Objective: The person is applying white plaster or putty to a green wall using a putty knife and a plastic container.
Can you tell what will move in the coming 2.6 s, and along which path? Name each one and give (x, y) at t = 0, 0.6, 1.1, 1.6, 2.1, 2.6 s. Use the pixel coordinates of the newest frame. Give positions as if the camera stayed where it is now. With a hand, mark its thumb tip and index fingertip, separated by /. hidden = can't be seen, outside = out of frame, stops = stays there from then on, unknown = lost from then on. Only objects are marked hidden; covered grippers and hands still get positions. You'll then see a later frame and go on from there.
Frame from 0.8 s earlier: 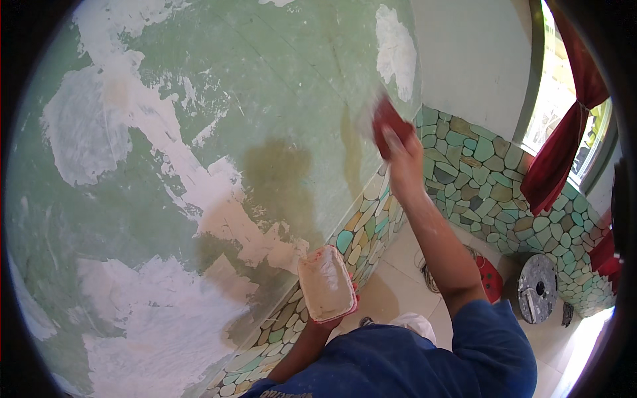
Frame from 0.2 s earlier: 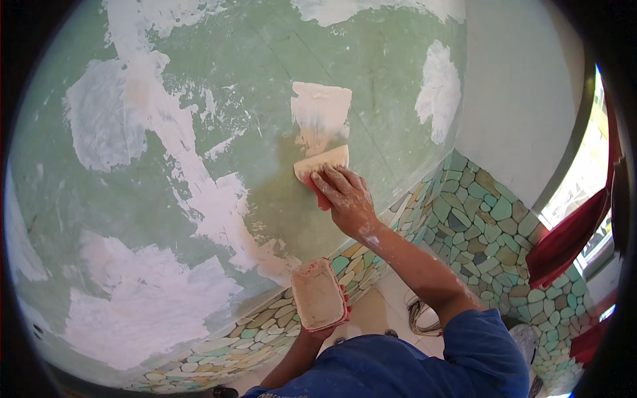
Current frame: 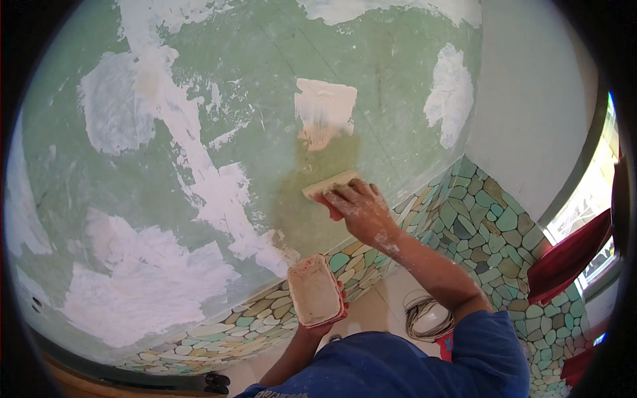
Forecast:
red putty knife: (329, 192) (329, 160) (342, 96) (356, 148) (326, 186) (401, 116)
red plastic putty container: (316, 291) (313, 304) (314, 311) (307, 312) (306, 309) (299, 316)
left hand: (308, 288)/(329, 278) (305, 304)/(323, 289) (302, 312)/(322, 295) (296, 314)/(317, 295) (298, 310)/(316, 292) (293, 318)/(310, 299)
right hand: (348, 207)/(329, 187) (340, 181)/(328, 163) (355, 118)/(337, 100) (369, 163)/(348, 146) (344, 194)/(328, 179) (392, 139)/(394, 118)

